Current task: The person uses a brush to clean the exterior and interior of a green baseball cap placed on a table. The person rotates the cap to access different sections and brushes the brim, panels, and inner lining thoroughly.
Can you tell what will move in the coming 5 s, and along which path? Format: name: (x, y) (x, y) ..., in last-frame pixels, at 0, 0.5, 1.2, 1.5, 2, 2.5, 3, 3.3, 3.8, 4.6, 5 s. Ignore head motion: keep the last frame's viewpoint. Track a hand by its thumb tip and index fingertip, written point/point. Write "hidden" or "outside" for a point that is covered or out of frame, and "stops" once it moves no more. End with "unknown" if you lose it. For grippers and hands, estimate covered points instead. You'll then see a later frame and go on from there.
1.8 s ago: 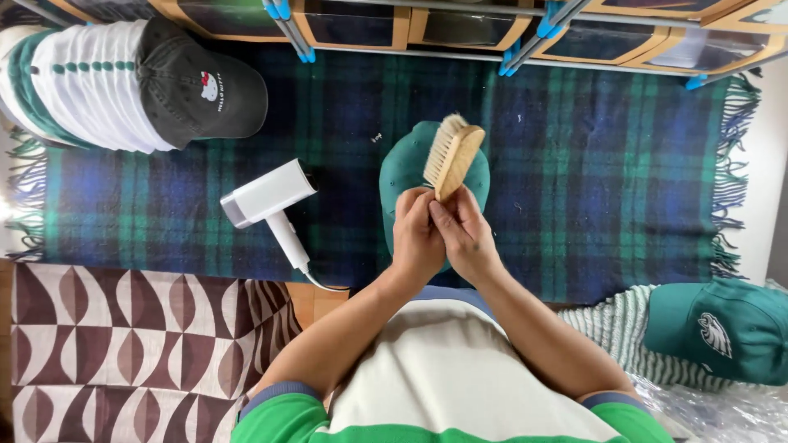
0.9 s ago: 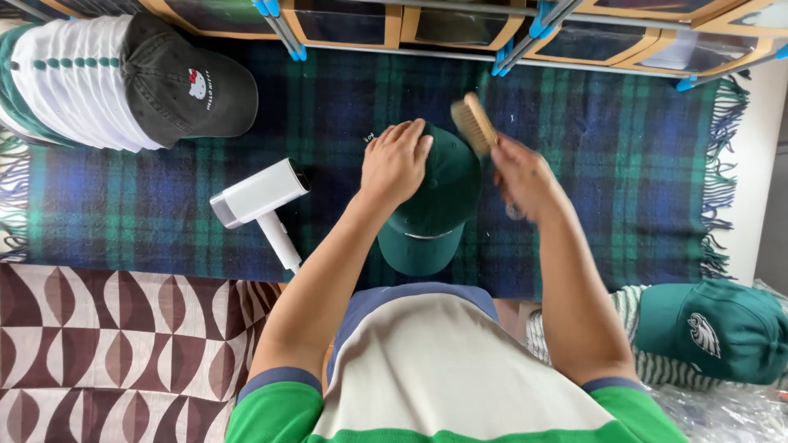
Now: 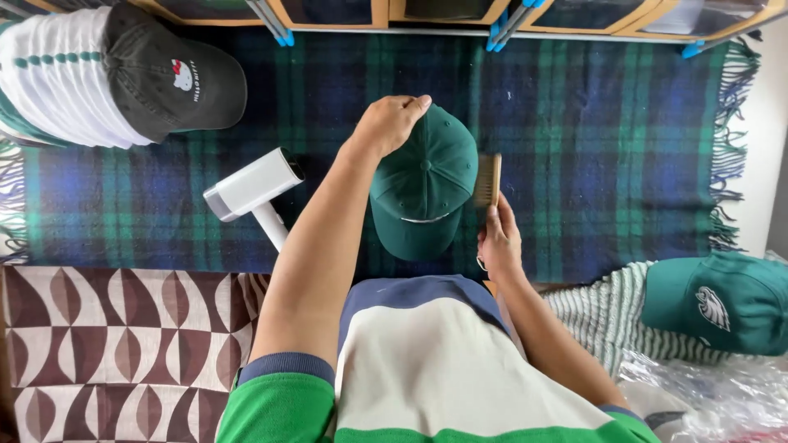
wooden cleaning brush: (490, 185) (435, 182) (440, 242) (450, 227) (487, 193) (477, 110) (447, 102) (443, 97) (469, 108) (436, 146) (477, 107)
left hand: (426, 98)/(421, 109) (425, 97)/(420, 108) (429, 101)/(422, 116) (428, 99)/(421, 111) (426, 102)/(420, 118) (407, 96)/(405, 110) (380, 97)/(374, 82) (446, 177)/(448, 157) (437, 165)/(422, 119) (390, 140)/(380, 111) (407, 128)/(398, 106)
right hand: (495, 208)/(493, 193) (449, 217)/(456, 187) (458, 263)/(462, 240) (468, 251)/(475, 234) (490, 214)/(473, 226) (493, 143)/(505, 111) (476, 117)/(472, 105) (469, 110)/(462, 101) (500, 118)/(485, 121) (468, 166)/(463, 142) (499, 125)/(487, 124)

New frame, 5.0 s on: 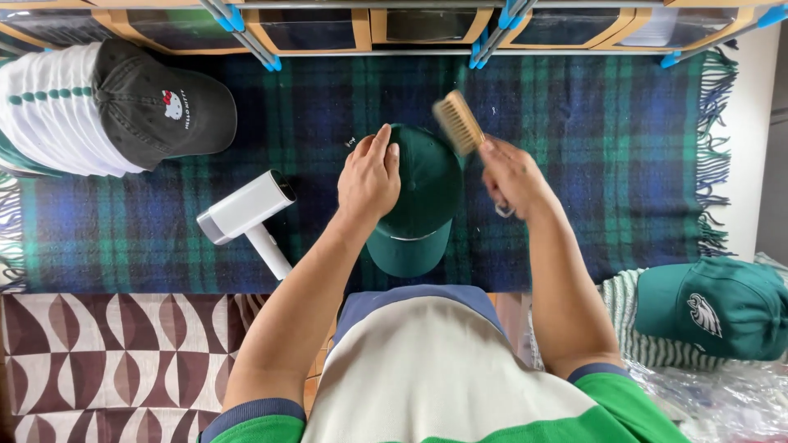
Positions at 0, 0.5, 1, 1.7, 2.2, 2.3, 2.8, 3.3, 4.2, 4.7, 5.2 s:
wooden cleaning brush: (462, 126) (481, 161) (476, 174) (440, 146) (429, 230) (440, 231) (426, 259) (457, 241) (436, 223) (468, 233) (487, 181)
left hand: (394, 149)/(385, 127) (392, 132)/(388, 123) stops
right hand: (484, 143)/(473, 141) (497, 182)/(491, 178) (477, 204)/(483, 187) (461, 178)/(457, 158) (450, 258)/(456, 239) (462, 255)/(466, 237) (448, 276)/(457, 271) (479, 247)/(482, 245) (453, 242)/(462, 228) (478, 245)/(481, 224) (495, 213)/(486, 224)

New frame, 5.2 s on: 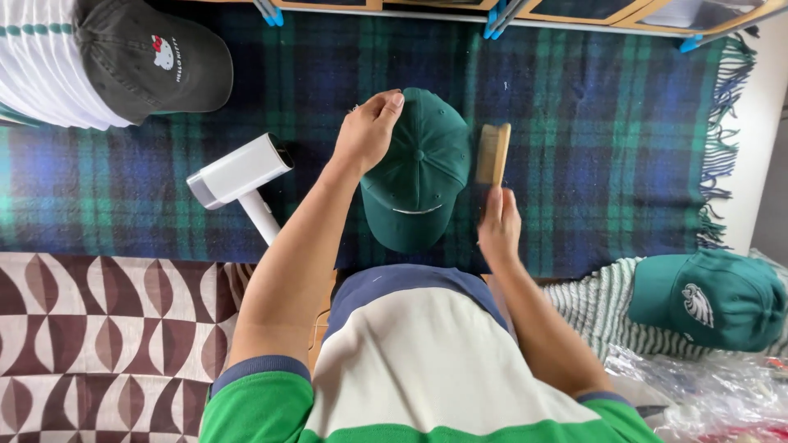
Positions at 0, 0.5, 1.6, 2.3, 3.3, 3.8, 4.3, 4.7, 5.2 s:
wooden cleaning brush: (495, 158) (459, 182) (452, 97) (385, 70) (412, 124) (446, 71) (397, 106) (409, 131) (353, 158)
left hand: (398, 95)/(401, 99) (401, 91)/(401, 96) (399, 89)/(398, 101) (376, 117)/(374, 98) (397, 122)/(395, 111) (434, 63)/(422, 80) (370, 122)/(365, 109) (397, 158)/(377, 131) (344, 181)/(347, 169)
right hand: (502, 192)/(490, 204) (469, 215)/(463, 211) (479, 125)/(471, 135) (408, 168)/(411, 140) (439, 167)/(431, 155) (435, 170)/(432, 160) (449, 155)/(446, 150) (436, 97)/(425, 90) (433, 102)/(438, 96)

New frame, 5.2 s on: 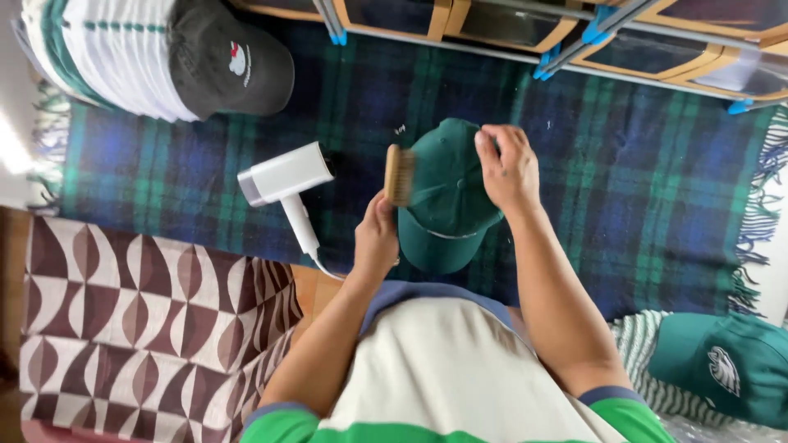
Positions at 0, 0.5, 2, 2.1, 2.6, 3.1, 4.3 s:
wooden cleaning brush: (396, 178) (386, 180) (451, 116) (448, 110) (454, 124) (403, 182) (384, 206)
left hand: (385, 199)/(388, 187) (378, 204)/(370, 188) (445, 103)/(427, 116) (440, 102)/(422, 110) (427, 134)/(426, 131) (393, 214)/(388, 190) (381, 234)/(380, 220)
right hand: (480, 137)/(486, 131) (489, 144)/(491, 133) (509, 149)/(503, 142) (509, 149)/(503, 142) (508, 151)/(504, 145) (492, 141)/(491, 134) (489, 136)/(486, 129)

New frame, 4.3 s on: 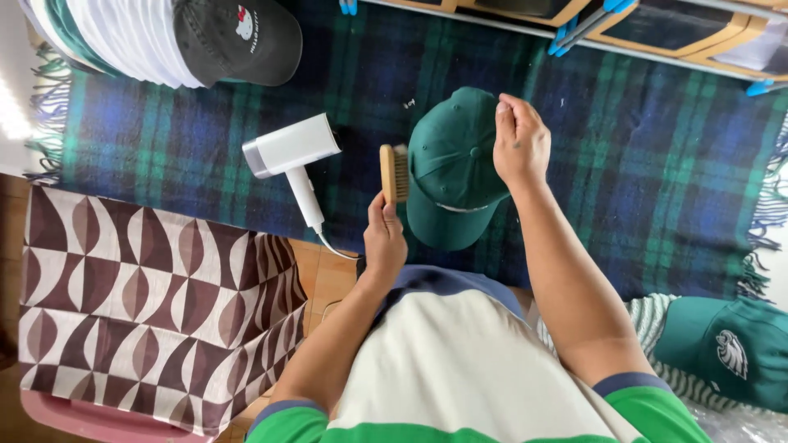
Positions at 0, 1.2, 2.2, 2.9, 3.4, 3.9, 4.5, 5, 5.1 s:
wooden cleaning brush: (393, 177) (466, 145) (425, 136) (446, 79) (475, 97) (520, 122) (542, 180) (466, 193) (424, 244)
left hand: (389, 206)/(387, 193) (441, 172)/(434, 145) (404, 167)/(406, 142) (432, 78)/(421, 84) (475, 150)/(474, 143) (433, 149)/(420, 119) (419, 151)/(414, 128) (411, 202)/(416, 202) (410, 200)/(414, 201)
right hand: (504, 104)/(501, 98) (509, 107)/(508, 102) (512, 110)/(509, 109) (525, 113)/(521, 111) (487, 169)/(501, 122) (549, 138)/(532, 128) (546, 216)/(552, 201) (480, 227)/(493, 208) (452, 258)/(451, 243)

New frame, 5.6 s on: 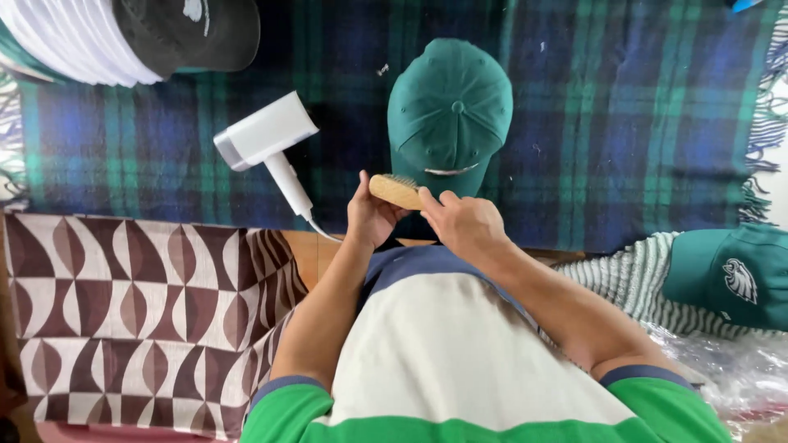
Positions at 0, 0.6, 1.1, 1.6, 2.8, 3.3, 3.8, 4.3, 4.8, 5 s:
wooden cleaning brush: (400, 193) (508, 202) (480, 201) (457, 208) (529, 175) (444, 208) (438, 199) (490, 182) (544, 114) (494, 138)
left hand: (360, 170)/(391, 181) (396, 179)/(400, 177) stops
right hand: (432, 208)/(423, 191) (522, 225)/(533, 219) (498, 217)/(509, 207) (482, 216)/(489, 208) (537, 199)/(549, 193) (478, 218)/(488, 223) (472, 204)/(475, 201) (516, 186)/(525, 183) (540, 155)/(552, 160) (502, 174)/(513, 180)

